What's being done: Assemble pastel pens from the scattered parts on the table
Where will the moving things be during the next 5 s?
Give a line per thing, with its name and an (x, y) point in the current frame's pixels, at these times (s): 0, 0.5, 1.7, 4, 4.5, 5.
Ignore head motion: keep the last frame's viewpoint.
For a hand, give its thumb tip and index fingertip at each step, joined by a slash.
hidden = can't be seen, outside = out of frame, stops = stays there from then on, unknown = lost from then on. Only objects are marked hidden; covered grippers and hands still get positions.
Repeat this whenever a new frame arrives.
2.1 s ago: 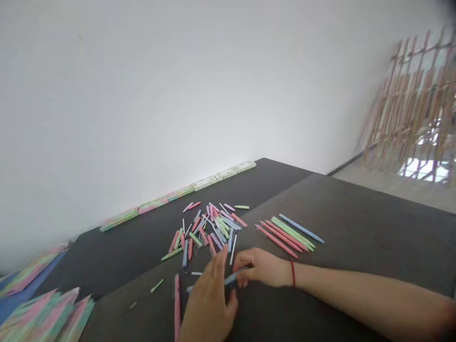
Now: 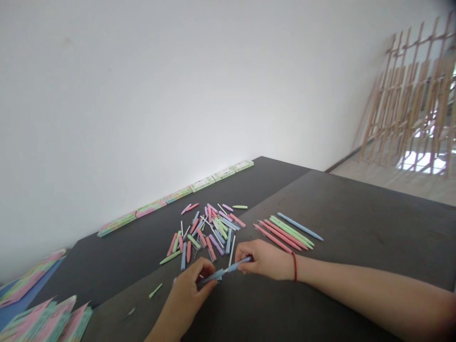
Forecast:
blue pen tip section with white refill: (237, 266) (237, 271) (230, 272) (230, 266) (248, 255) (248, 255)
blue pen barrel: (212, 277) (207, 280) (209, 267) hidden hidden (222, 322)
small blue pen clicker plunger: hidden hidden (219, 282) (219, 282) (219, 292) (224, 286)
left hand: (215, 282)/(216, 279) (209, 277)/(205, 260) (200, 259)/(206, 251) unknown
right hand: (241, 270)/(238, 267) (243, 276)/(232, 280) (239, 283)/(224, 284) (239, 276)/(236, 276) (221, 298)/(225, 296) (228, 285)/(230, 285)

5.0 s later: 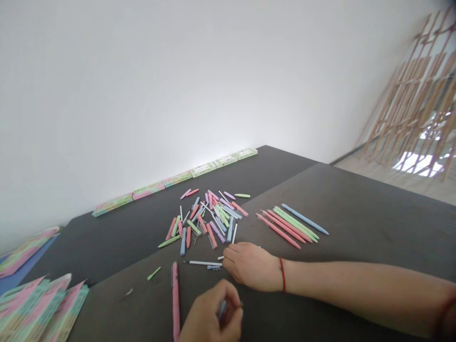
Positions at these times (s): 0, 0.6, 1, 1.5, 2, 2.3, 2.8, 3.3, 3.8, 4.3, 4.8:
blue pen barrel: (223, 309) (205, 314) (205, 312) (211, 319) (211, 322) (212, 326) (204, 287) (209, 285) (198, 284) (198, 277) (212, 257)
small blue pen clicker plunger: (229, 276) (237, 269) (229, 262) (228, 265) (225, 263) (224, 265) (223, 268) (222, 269) (219, 275) (218, 280) hidden
left hand: (237, 299)/(232, 304) (219, 267)/(216, 274) (218, 266)/(216, 277) (221, 270)/(221, 284) (217, 268)/(218, 284) (218, 269)/(218, 285) (221, 275)/(219, 287) (221, 271)/(218, 267) (191, 262)/(187, 261) (187, 262)/(186, 266) (201, 258)/(200, 256)
right hand: (228, 272)/(229, 272) (231, 269)/(229, 269) (229, 265)/(224, 264) (232, 262)/(219, 252) (233, 276)/(220, 252) (229, 268)/(229, 265) (224, 272)/(230, 267) (223, 270)/(223, 268) (221, 277)/(221, 272) (217, 286)/(219, 277) (227, 250)/(226, 249)

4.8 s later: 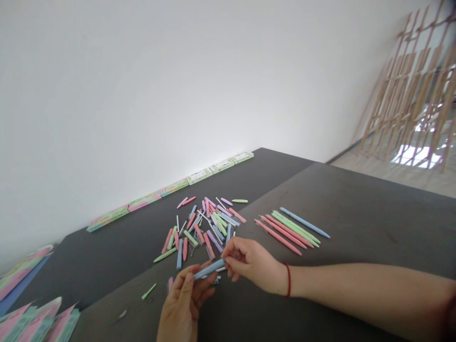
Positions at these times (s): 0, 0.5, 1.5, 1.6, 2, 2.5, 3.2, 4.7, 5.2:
blue pen tip section with white refill: (252, 258) (252, 258) (241, 259) (250, 256) (258, 250) (257, 252) (253, 262) (253, 300) (244, 294)
blue pen barrel: (209, 270) (220, 268) (219, 273) (221, 277) (219, 276) (222, 280) (227, 284) (240, 306) (232, 301)
left hand: (197, 272)/(198, 269) (216, 281)/(218, 277) (218, 282)/(219, 281) stops
right hand: (224, 262)/(224, 261) (224, 255)/(224, 257) (250, 261)/(247, 256) (258, 258)/(257, 254) (267, 252)/(265, 249) (264, 253)/(261, 251) (257, 266)/(256, 262) (247, 293)/(253, 312) (252, 293)/(256, 294)

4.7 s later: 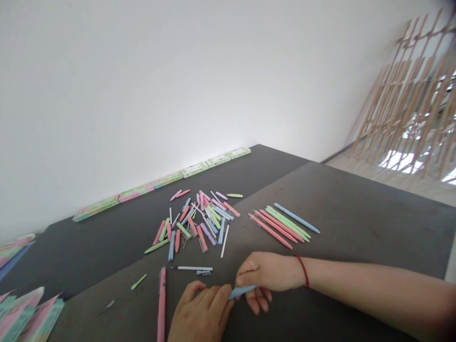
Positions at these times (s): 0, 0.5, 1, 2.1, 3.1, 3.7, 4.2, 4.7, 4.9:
blue pen tip section with white refill: (243, 290) (234, 284) (232, 284) (231, 290) (232, 315) (234, 317) (234, 307) (252, 241) (258, 241)
blue pen barrel: (230, 295) (222, 291) (221, 292) (222, 295) (189, 299) (188, 298) (196, 295) (235, 229) (242, 230)
left hand: (227, 298)/(234, 295) (222, 296)/(227, 291) (216, 293)/(224, 289) (222, 299)/(226, 291) (174, 275)/(188, 299) (175, 275)/(183, 298) (160, 269)/(189, 260) (173, 268)/(173, 259) (175, 269)/(176, 261)
right hand: (237, 284)/(242, 302) (242, 284)/(246, 285) (238, 287)/(243, 287) (235, 292)/(244, 293) (235, 321)/(233, 327) (236, 321)/(234, 334) (233, 314)/(239, 318) (259, 246)/(264, 247) (264, 246)/(267, 244)

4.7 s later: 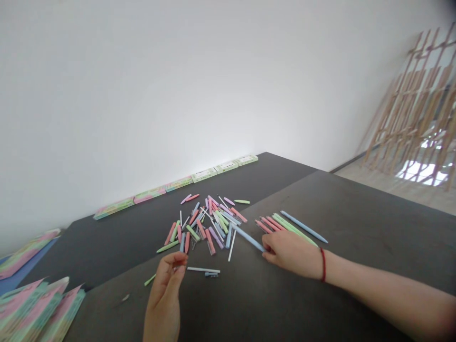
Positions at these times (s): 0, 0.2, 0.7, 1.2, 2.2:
blue pen tip section with white refill: (259, 247) (265, 247) (260, 243) (268, 243) (285, 242)
blue pen barrel: (242, 234) (249, 235) (251, 234) (259, 223) (268, 225)
left hand: (184, 266)/(184, 259) (185, 268)/(186, 260) (212, 280)/(215, 277) (226, 303)/(232, 305) (234, 311)/(237, 316)
right hand: (266, 252)/(270, 254) (270, 253)/(274, 251) (267, 258)/(262, 244) (274, 232)/(265, 231) (201, 267)/(204, 263)

